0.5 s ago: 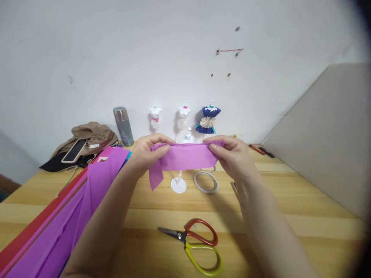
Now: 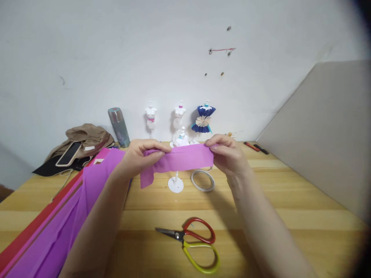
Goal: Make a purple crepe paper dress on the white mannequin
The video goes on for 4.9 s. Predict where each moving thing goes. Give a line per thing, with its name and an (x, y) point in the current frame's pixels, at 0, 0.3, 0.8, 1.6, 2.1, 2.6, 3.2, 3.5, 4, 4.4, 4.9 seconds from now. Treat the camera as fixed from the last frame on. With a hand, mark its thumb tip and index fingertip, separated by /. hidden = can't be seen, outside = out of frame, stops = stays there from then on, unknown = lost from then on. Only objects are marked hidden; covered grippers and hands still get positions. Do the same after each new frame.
purple crepe paper strip: (180, 158) (180, 158) (182, 156) (181, 160) (182, 160) (185, 164) (181, 161) (183, 161) (180, 167) (181, 168) (182, 171)
left hand: (166, 154)/(169, 152) (166, 150)/(168, 154) (168, 156)/(173, 157) (169, 159)/(165, 160) (165, 160)/(167, 165) (160, 161)/(165, 164) (159, 159)/(167, 163) (169, 165)/(164, 165) (175, 165)/(157, 164) (176, 166)/(178, 159) (181, 165)/(182, 166)
right hand: (207, 148)/(209, 145) (214, 140)/(206, 146) (202, 146)/(201, 138) (203, 149)/(201, 143) (201, 150)/(201, 153) (207, 152)/(208, 150) (206, 150)/(205, 149) (203, 151)/(201, 149) (200, 156)/(200, 158) (193, 165)/(190, 156) (188, 165)/(191, 167)

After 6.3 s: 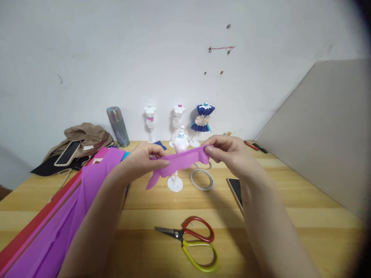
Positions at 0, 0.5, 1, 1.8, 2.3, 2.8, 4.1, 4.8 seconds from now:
purple crepe paper strip: (180, 161) (177, 154) (176, 152) (178, 152) (178, 152) (178, 152) (175, 155) (177, 160)
white mini mannequin with blue collar: (180, 149) (180, 149) (180, 149) (180, 149) (180, 149) (176, 162) (174, 163) (174, 165)
left hand: (170, 165)/(167, 165) (169, 155)/(166, 159) (167, 149)/(165, 154) (171, 153)/(171, 149) (172, 153)/(173, 147) (171, 151)/(173, 149) (168, 153)/(168, 154) (167, 160)/(167, 163)
right hand: (201, 148)/(204, 153) (195, 141)/(197, 144) (190, 140)/(193, 143) (190, 143)/(192, 140) (183, 148)/(188, 137) (182, 149)/(185, 138) (181, 154)/(182, 144) (185, 157)/(191, 156)

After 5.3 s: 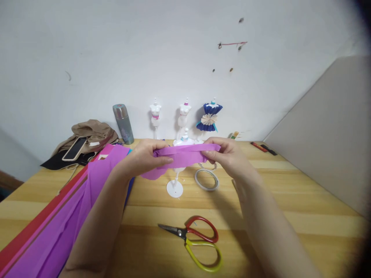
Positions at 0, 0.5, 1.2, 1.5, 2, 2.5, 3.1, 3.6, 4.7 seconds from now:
purple crepe paper strip: (184, 155) (184, 150) (183, 153) (183, 154) (184, 155) (183, 157) (181, 162) (182, 162) (181, 156)
white mini mannequin with blue collar: (179, 169) (179, 169) (179, 169) (179, 169) (179, 169) (181, 166) (180, 169) (183, 171) (186, 175)
left hand: (171, 158)/(165, 161) (167, 150)/(160, 154) (172, 152)/(171, 154) (172, 151)/(172, 154) (175, 155)/(172, 155) (174, 155)/(175, 153) (173, 157)/(175, 157) (172, 158)/(174, 158) (179, 160)/(183, 150)
right hand: (199, 150)/(204, 156) (197, 147)/(198, 150) (191, 147)/(197, 147) (189, 146)/(195, 146) (189, 147)/(194, 146) (190, 149)/(192, 148) (187, 153)/(190, 152) (188, 156)/(191, 154) (189, 151)/(190, 157)

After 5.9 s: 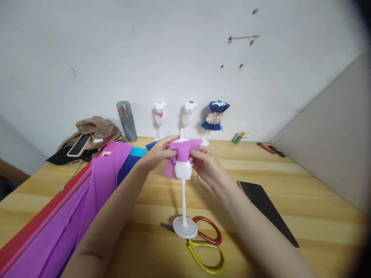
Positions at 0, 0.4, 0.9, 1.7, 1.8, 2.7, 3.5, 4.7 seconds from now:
right hand: (188, 150)/(189, 151) (187, 151)/(188, 153) (185, 152)/(191, 154) (184, 155)/(188, 155) (184, 154)/(188, 155) (183, 155)/(181, 148) (182, 153)/(180, 154) (181, 153)/(177, 151)

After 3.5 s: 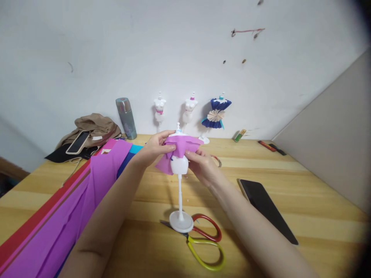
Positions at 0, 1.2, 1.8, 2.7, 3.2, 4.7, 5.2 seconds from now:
left hand: (179, 148)/(179, 132) (180, 150)/(181, 131) (180, 148)/(180, 130) (179, 149)/(179, 130) (178, 150)/(180, 131) (169, 145)/(177, 134) (173, 148)/(173, 135)

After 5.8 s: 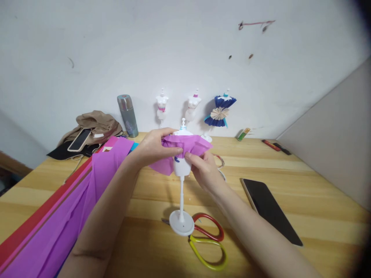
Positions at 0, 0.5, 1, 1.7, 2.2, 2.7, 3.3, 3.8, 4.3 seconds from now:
white mini mannequin with blue collar: (183, 168) (182, 166) (181, 166) (181, 162) (181, 163) (181, 160) (182, 162) stops
left hand: (180, 149)/(183, 141) (185, 151)/(180, 147) (184, 150)/(178, 146) (184, 156)/(178, 149) (184, 152)/(178, 151) (184, 150)/(176, 148) (185, 153)/(179, 150) (186, 154)/(180, 150) (187, 154)/(183, 149)
right hand: (184, 152)/(181, 153) (182, 151)/(180, 150) (182, 153)/(180, 149) (185, 150)/(182, 148) (187, 148)/(184, 147) (192, 146)/(193, 145) (188, 148)/(189, 148) (189, 149)/(192, 152) (190, 150)/(195, 155)

